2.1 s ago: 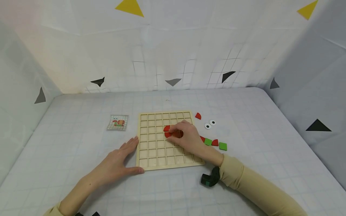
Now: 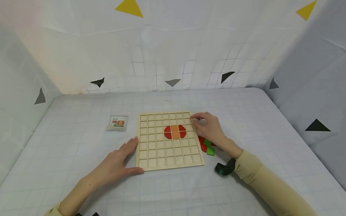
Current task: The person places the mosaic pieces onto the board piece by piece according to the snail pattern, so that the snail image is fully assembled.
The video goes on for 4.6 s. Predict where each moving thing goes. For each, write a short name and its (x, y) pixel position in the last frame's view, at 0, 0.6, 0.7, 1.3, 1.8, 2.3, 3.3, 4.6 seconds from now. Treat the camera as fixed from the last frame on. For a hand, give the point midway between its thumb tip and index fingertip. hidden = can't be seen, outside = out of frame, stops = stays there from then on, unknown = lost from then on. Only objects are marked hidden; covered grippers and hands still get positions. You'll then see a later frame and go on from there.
red quarter-circle mosaic piece: (197, 118) (197, 119) (197, 121) (197, 123) (197, 123) (198, 124) (187, 137) (185, 142)
right hand: (195, 120) (202, 120) (201, 121) (200, 124) (200, 124) (201, 124) (192, 138) (189, 143)

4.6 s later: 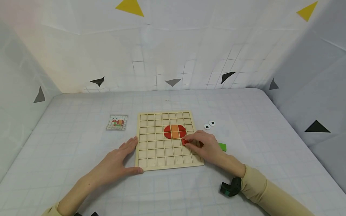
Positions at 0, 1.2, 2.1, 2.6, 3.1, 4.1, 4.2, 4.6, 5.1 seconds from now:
green square mosaic piece: (222, 147) (222, 147) (221, 141) (221, 140) (216, 136) (177, 138) (176, 139) (176, 141) (176, 142)
right hand: (188, 143) (220, 140) (226, 144) (226, 143) (221, 138) (181, 139) (180, 141) stops

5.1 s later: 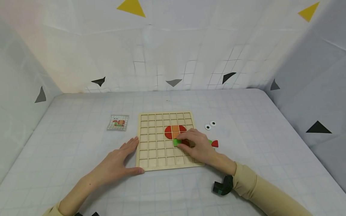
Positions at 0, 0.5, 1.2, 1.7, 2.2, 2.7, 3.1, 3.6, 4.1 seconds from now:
green square mosaic piece: (210, 142) (210, 142) (210, 142) (210, 142) (208, 142) (208, 140) (208, 137) (208, 135) (209, 132)
right hand: (181, 144) (181, 144) (181, 144) (200, 130) (212, 140) (212, 142) (213, 139) (214, 136) (216, 134)

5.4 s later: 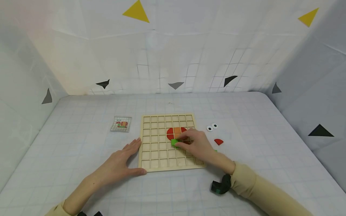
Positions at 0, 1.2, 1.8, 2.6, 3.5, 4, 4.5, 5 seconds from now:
red quarter-circle mosaic piece: (203, 141) (203, 141) (203, 141) (203, 139) (203, 139) (200, 136) (183, 141) (168, 143)
right hand: (179, 143) (177, 147) (201, 130) (210, 141) (210, 141) (207, 138) (190, 142) (174, 144)

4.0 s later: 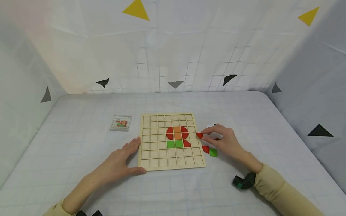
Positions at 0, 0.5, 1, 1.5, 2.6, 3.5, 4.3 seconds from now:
red quarter-circle mosaic piece: (200, 135) (183, 140) (168, 142) (163, 144) stops
green square mosaic piece: (214, 152) (214, 152) (214, 152) (214, 152) (214, 152) (214, 152) (213, 144)
right hand: (207, 138) (189, 142) (173, 144) (168, 146) (168, 144) (215, 148) (217, 146)

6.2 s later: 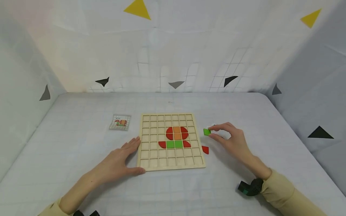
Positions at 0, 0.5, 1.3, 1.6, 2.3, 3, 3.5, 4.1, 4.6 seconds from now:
green square mosaic piece: (207, 132) (182, 130) (162, 137) stops
right hand: (214, 133) (187, 131) (166, 138) (167, 137) (170, 133) (218, 134) (223, 138) stops

